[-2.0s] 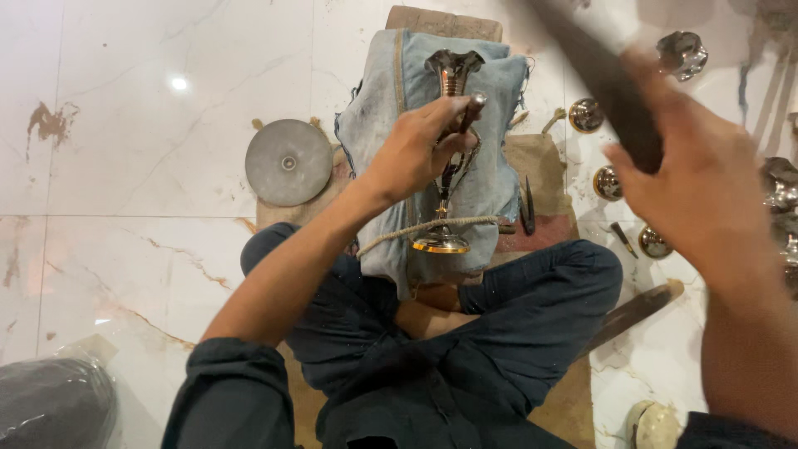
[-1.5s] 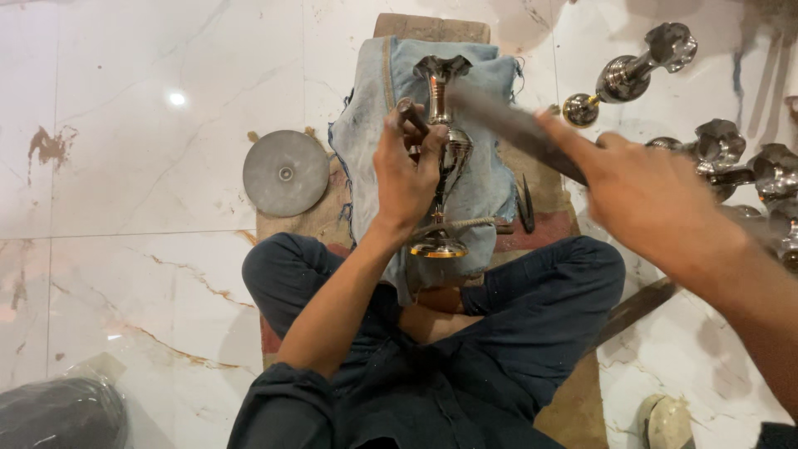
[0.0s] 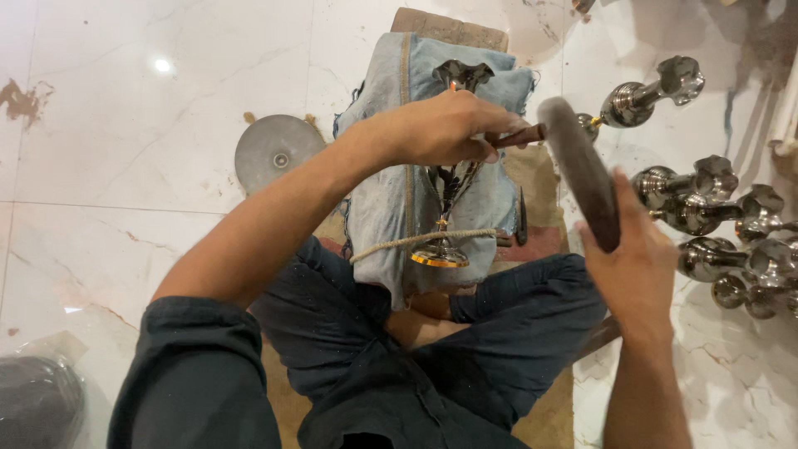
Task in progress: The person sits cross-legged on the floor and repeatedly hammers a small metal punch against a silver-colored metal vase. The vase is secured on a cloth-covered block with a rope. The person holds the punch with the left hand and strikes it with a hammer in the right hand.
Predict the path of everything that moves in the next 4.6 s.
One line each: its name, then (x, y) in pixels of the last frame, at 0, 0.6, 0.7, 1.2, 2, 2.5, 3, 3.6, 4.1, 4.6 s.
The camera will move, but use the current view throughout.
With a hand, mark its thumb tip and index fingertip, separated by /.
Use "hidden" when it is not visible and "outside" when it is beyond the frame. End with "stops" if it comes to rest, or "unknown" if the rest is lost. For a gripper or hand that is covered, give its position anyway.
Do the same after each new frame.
small metal punch: (514, 138) (439, 111) (441, 105) (462, 108) (372, 72) (275, 155) (279, 160) (299, 158) (295, 156) (490, 133)
long flat hammering bar: (586, 181) (604, 102) (593, 75) (602, 107) (594, 156) (490, 360) (490, 388) (490, 388) (490, 388) (533, 327)
left hand: (493, 160)/(521, 136) (469, 126)/(456, 96) (467, 123)/(449, 101) (475, 127)/(470, 97) (392, 80)/(389, 58) (295, 144)/(280, 138) (299, 150)/(286, 142) (320, 152)/(306, 142) (317, 155)/(302, 142) (482, 163)/(498, 113)
right hand: (577, 230)/(614, 179) (656, 131)/(596, 54) (632, 122)/(604, 32) (668, 143)/(602, 54) (599, 199)/(619, 118) (500, 340)/(507, 348) outside (456, 261)/(446, 244) (467, 278)/(488, 249) (530, 320)/(538, 294)

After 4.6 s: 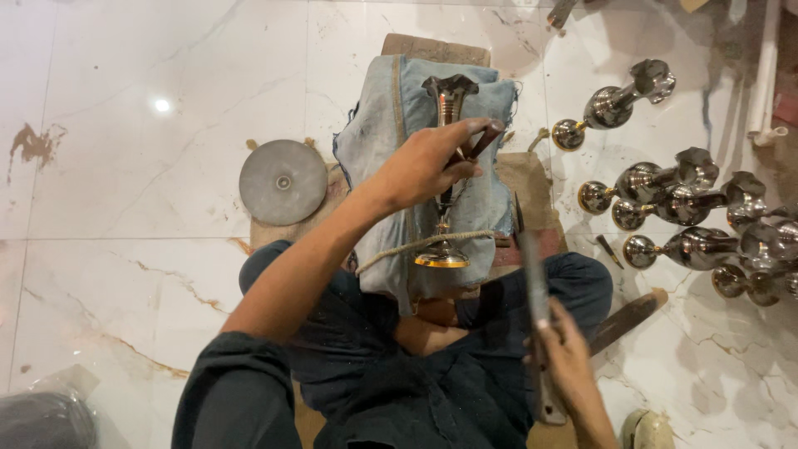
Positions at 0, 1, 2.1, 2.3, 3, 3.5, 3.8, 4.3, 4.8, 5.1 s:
small metal punch: (481, 142) (421, 175) (513, 145) (518, 152) (484, 130) (431, 146) (421, 143) (408, 146) (432, 129) (473, 132)
long flat hammering bar: (540, 327) (598, 178) (527, 218) (618, 233) (575, 128) (411, 121) (582, 155) (612, 112) (645, 129) (647, 133)
left hand: (476, 171)/(487, 123) (446, 161)/(429, 155) (492, 166)/(524, 134) (490, 171)/(524, 142) (489, 151)/(492, 116) (455, 152)/(445, 150) (450, 146)/(430, 136) (434, 147)/(418, 142) (445, 142)/(437, 126) (473, 154)/(481, 131)
right hand: (537, 324)/(542, 297) (575, 164)/(494, 115) (533, 261)/(567, 208) (577, 234)/(622, 212) (620, 167)/(656, 58) (565, 126)/(458, 82) (589, 169)/(524, 87) (542, 118)/(435, 63) (601, 123)/(520, 52) (589, 174)/(634, 102)

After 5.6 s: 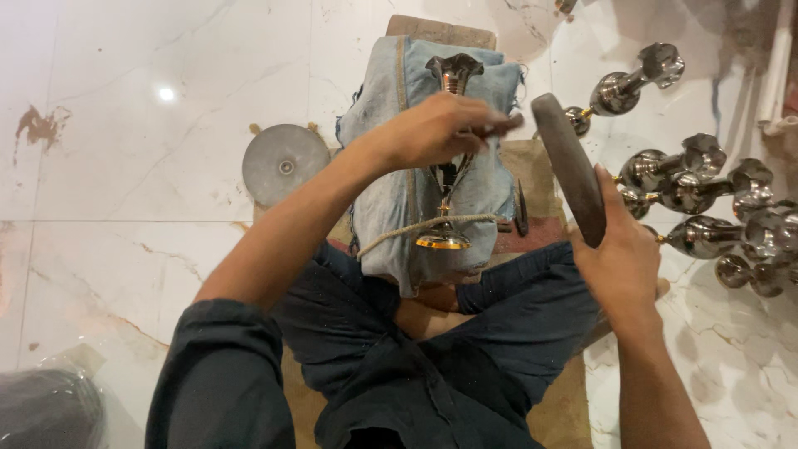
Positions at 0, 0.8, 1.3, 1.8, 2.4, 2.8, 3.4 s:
small metal punch: (496, 127) (501, 143) (434, 143) (415, 146) (429, 154) (453, 133) (508, 169)
long flat hammering bar: (576, 181) (671, 178) (588, 132) (575, 128) (562, 130) (587, 105) (587, 250)
left hand: (481, 145)/(501, 120) (487, 163)/(516, 129) (460, 150)/(447, 134) (445, 144)/(426, 130) (455, 149)/(439, 139) (467, 150)/(465, 123) (487, 184)/(522, 160)
right hand: (577, 227)/(610, 172) (595, 202)/(647, 161) (598, 152)/(518, 88) (592, 152)/(516, 84) (579, 130)/(484, 82) (608, 175)/(577, 99) (550, 243)/(575, 244)

